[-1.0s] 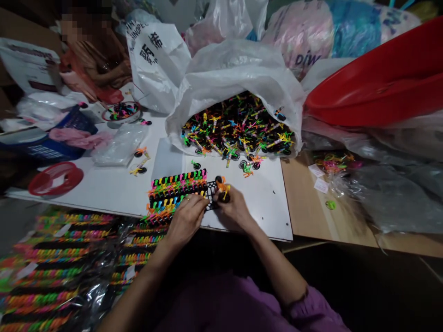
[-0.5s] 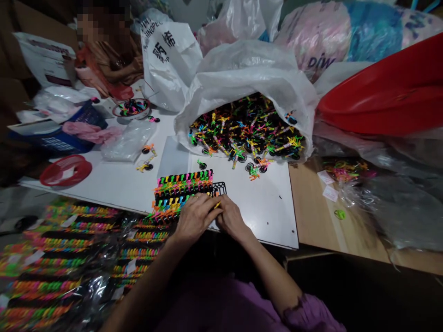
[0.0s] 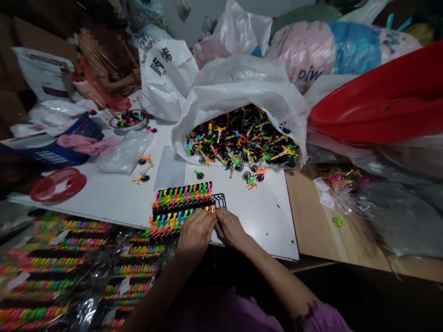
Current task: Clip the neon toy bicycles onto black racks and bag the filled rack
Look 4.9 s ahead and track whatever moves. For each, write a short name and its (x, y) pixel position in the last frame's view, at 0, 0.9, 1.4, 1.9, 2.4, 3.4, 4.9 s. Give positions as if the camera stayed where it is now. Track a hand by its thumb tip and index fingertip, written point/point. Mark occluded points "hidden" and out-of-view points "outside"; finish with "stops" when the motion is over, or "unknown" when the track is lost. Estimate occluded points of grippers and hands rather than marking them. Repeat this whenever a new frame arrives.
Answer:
black rack with rows of neon toy bicycles: (186, 209) (183, 213) (176, 213) stops
green toy bicycle: (249, 179) (229, 191) (210, 192) (210, 187) (204, 182) stops
yellow and green toy bicycle: hidden hidden hidden hidden hidden (223, 180) (214, 212)
left hand: (215, 219)/(216, 220) (205, 220)/(208, 209) (211, 200)/(213, 189) (212, 195)/(215, 193) (207, 190)/(211, 190) (205, 190)/(208, 188) (209, 221)/(212, 212)
right hand: (215, 221)/(214, 221) (233, 194)/(234, 194) (214, 202)/(210, 198) (214, 203)/(208, 201) (212, 199)/(206, 196) (231, 181)/(232, 180) (214, 218)/(210, 215)

